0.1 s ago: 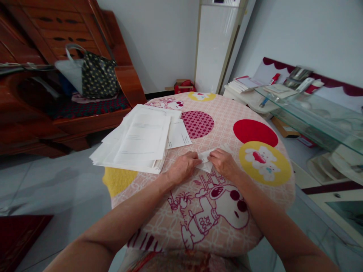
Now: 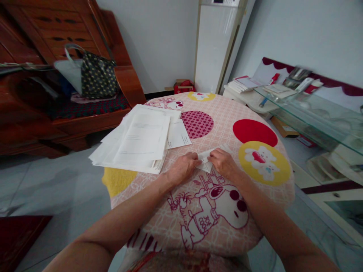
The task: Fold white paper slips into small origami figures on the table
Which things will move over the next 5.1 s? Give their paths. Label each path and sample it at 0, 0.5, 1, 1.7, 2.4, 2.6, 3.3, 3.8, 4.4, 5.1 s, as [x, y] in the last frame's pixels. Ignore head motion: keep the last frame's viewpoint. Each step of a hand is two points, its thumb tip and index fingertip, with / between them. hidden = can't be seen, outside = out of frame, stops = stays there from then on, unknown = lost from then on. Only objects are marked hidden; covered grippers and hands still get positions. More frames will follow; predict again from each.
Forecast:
folded white paper slip: [205, 162] [207, 161] [207, 160] [207, 160] [204, 161] [203, 161] [205, 160] [207, 152] [205, 155] [204, 153]
left hand: [196, 165]/[199, 168] [202, 172]/[202, 165] [202, 172]/[203, 167] [203, 173]/[204, 167] [192, 167]/[189, 170] [192, 160]/[190, 159] [196, 158]/[196, 159] [199, 153]/[202, 151] [198, 156]/[199, 158] [195, 153]/[194, 154]
right hand: [210, 159]/[210, 164] [216, 160]/[212, 165] [207, 157]/[209, 157] [210, 156]/[211, 156] [210, 157]/[212, 157] [211, 157]/[211, 157] [214, 154]/[214, 144] [213, 153]/[215, 156] [205, 156]/[206, 160] [212, 154]/[214, 157]

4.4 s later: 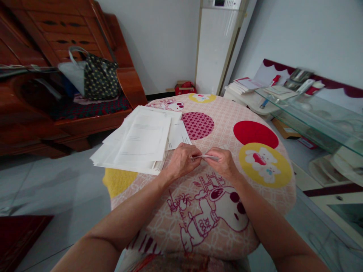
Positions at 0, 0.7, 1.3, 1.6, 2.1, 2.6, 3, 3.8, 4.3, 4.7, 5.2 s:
left hand: [198, 158]/[200, 159] [195, 155]/[195, 155] [187, 165]/[194, 165] [192, 167]/[197, 168] [193, 157]/[192, 161] [192, 158]/[191, 159] [192, 158]/[191, 159] [191, 158]/[191, 158] [191, 161]/[199, 164] [193, 164]/[202, 164] [194, 163]/[202, 164]
right hand: [205, 157]/[206, 162] [212, 155]/[214, 159] [214, 165]/[210, 170] [213, 167]/[209, 170] [210, 160]/[210, 164] [211, 161]/[211, 163] [211, 160]/[211, 163] [211, 160]/[211, 161] [213, 160]/[210, 162] [206, 162]/[208, 162] [219, 163]/[220, 165]

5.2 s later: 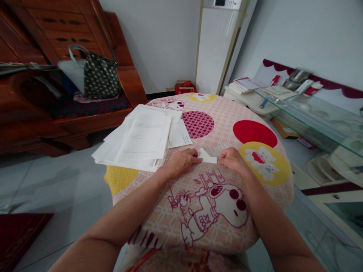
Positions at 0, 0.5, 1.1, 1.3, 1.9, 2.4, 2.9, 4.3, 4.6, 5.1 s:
folded white paper slip: [205, 156] [203, 154] [201, 155] [200, 155] [200, 155] [205, 154] [200, 148] [199, 140] [196, 141] [203, 148]
left hand: [194, 162]/[202, 162] [197, 157]/[198, 158] [192, 159]/[197, 156] [187, 159]/[195, 155] [191, 158]/[194, 154] [197, 149]/[198, 148] [198, 134]/[199, 135] [197, 135]/[196, 138] [197, 134]/[193, 141] [202, 142]/[201, 147]
right hand: [219, 162]/[219, 163] [206, 160]/[205, 161] [206, 160]/[205, 161] [206, 160]/[205, 161] [205, 160]/[205, 161] [206, 142]/[210, 146] [203, 143]/[204, 146] [203, 138]/[204, 142] [207, 134]/[204, 138] [206, 140]/[203, 137]

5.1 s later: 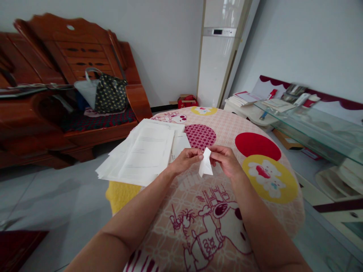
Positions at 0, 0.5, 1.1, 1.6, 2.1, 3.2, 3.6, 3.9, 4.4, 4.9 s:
folded white paper slip: [206, 162] [205, 161] [203, 159] [204, 161] [205, 161] [204, 165] [206, 156] [203, 148] [202, 158] [203, 163]
left hand: [205, 157]/[204, 162] [204, 156]/[201, 161] [207, 160]/[204, 151] [206, 155]/[200, 158] [205, 155]/[202, 154] [206, 154]/[202, 159] [199, 148]/[205, 151] [196, 153]/[198, 137] [203, 154]/[206, 144] [205, 159]/[209, 149]
right hand: [209, 154]/[206, 152] [210, 155]/[210, 156] [207, 153]/[207, 156] [206, 153]/[207, 158] [207, 155]/[207, 157] [207, 153]/[208, 160] [216, 146]/[217, 152] [215, 151]/[214, 151] [210, 154]/[204, 151] [208, 158]/[208, 158]

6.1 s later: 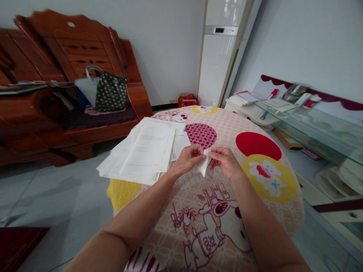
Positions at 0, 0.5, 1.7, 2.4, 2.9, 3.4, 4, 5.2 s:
folded white paper slip: [204, 162] [204, 163] [205, 161] [206, 161] [204, 165] [202, 160] [204, 159] [206, 171]
left hand: [208, 157]/[202, 157] [206, 153]/[202, 155] [207, 153]/[203, 157] [206, 155]/[202, 152] [208, 154]/[201, 160] [204, 150]/[198, 157] [204, 152]/[200, 154] [198, 172]/[200, 172]
right hand: [208, 154]/[208, 157] [207, 154]/[209, 158] [207, 155]/[209, 159] [209, 149]/[210, 158] [207, 152]/[209, 157] [205, 160]/[206, 161] [208, 159]/[208, 158] [210, 169]/[212, 169]

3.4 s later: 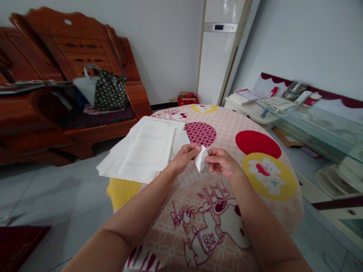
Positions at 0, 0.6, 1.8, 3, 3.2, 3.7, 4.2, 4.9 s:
folded white paper slip: [201, 159] [203, 157] [206, 170] [206, 171] [206, 171] [207, 171] stops
left hand: [203, 148]/[198, 156] [203, 150]/[200, 153] [197, 171]/[199, 170] [201, 166]/[199, 168] [201, 167]/[198, 168] [201, 167]/[198, 166] [204, 171]/[209, 169] [204, 175]/[209, 169]
right hand: [205, 159]/[205, 159] [208, 158]/[207, 157] [209, 168]/[211, 167] [209, 169]/[211, 166] [210, 169]/[211, 166] [211, 169]/[211, 166] [216, 168]/[215, 166] [222, 167]/[219, 168]

